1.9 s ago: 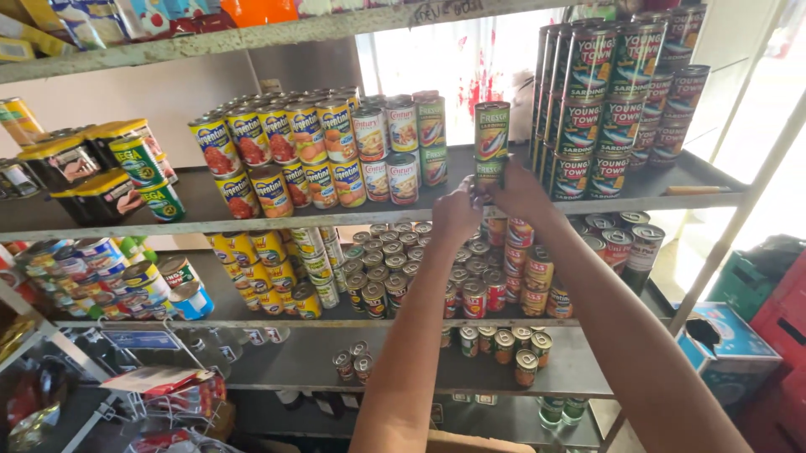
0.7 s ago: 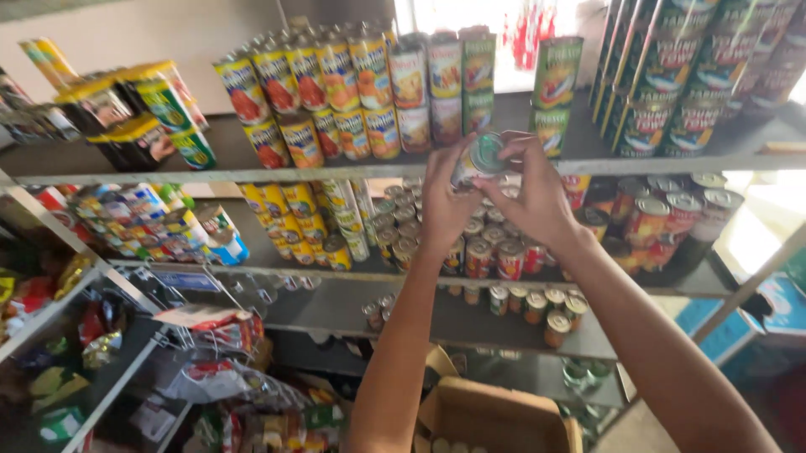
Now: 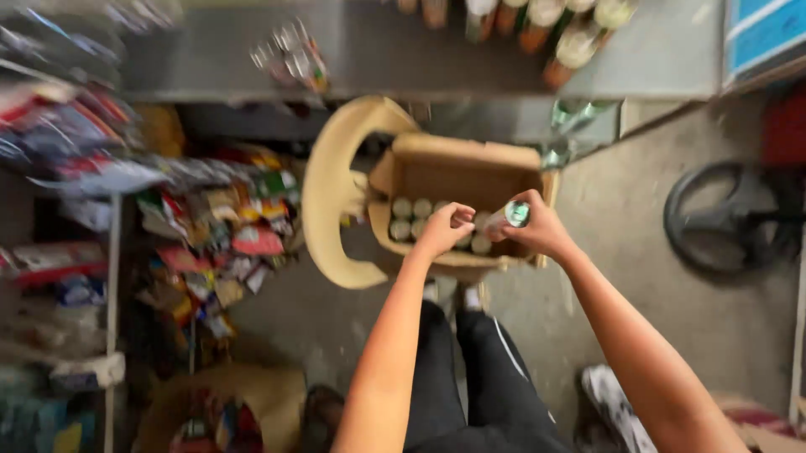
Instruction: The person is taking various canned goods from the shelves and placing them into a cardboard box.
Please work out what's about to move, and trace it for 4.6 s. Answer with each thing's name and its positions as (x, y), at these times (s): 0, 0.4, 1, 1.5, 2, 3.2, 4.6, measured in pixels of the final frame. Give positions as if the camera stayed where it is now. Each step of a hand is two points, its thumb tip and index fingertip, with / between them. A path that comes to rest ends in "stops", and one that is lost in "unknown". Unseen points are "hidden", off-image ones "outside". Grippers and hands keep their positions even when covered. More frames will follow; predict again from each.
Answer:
white tuna can with green lid: (506, 218) (484, 219) (484, 215) (492, 224) hidden (402, 166) (402, 166)
left hand: (471, 226)/(472, 215) (474, 237)/(471, 221) (470, 235)/(468, 223) (470, 232)/(467, 215) (475, 242)/(483, 224) (421, 214)/(409, 183) unknown
right hand: (498, 229)/(510, 201) (487, 231)/(491, 207) (490, 211)/(489, 210) (502, 216)/(502, 218) (496, 214)/(498, 213) (415, 185)/(407, 171) unknown

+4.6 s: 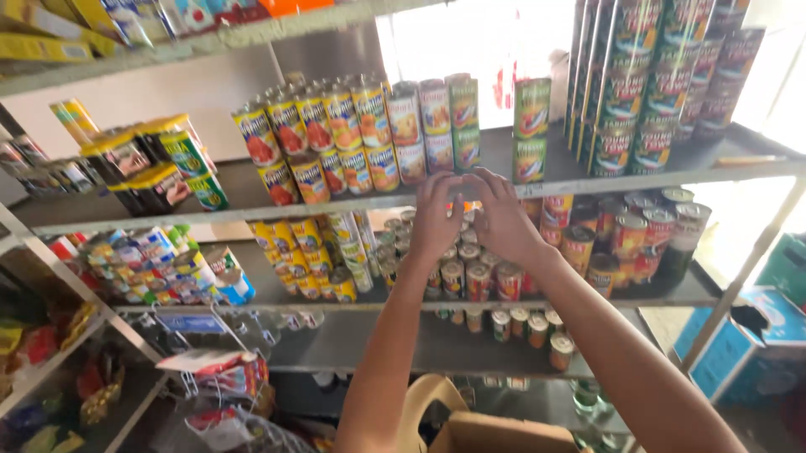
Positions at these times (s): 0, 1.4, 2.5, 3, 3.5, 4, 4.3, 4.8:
white and yellow Century tuna can: (436, 108) (436, 108) (461, 112) (484, 305) (493, 442) (475, 415) (455, 418) outside
left hand: (461, 200)/(458, 180) (459, 189)/(434, 171) (473, 191)/(441, 176) (455, 310)/(481, 304) (475, 441)/(484, 439) outside/(469, 439) outside/(467, 444) outside/(475, 441)
right hand: (480, 217)/(466, 174) (430, 166)/(436, 148) (444, 131)/(471, 93) (477, 312)/(476, 279) (491, 439)/(489, 421) (476, 412)/(484, 406) (460, 419)/(463, 415) outside/(480, 437)

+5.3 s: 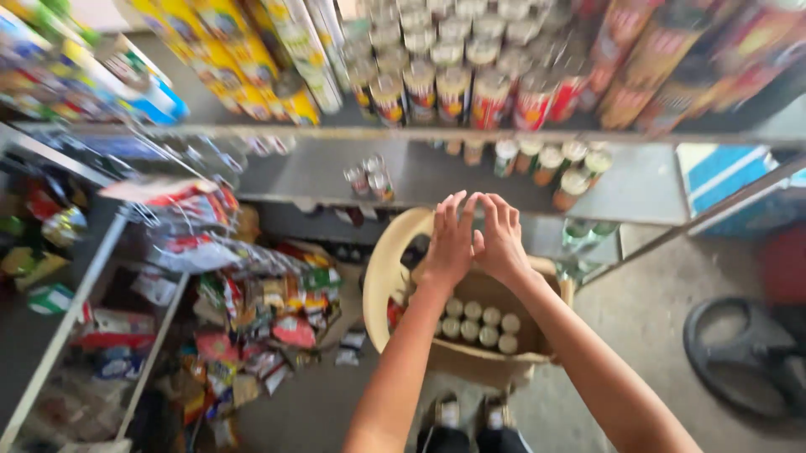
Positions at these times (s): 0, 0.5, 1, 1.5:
left hand: (473, 236)/(471, 196) outside outside outside
right hand: (479, 238)/(482, 196) outside outside outside

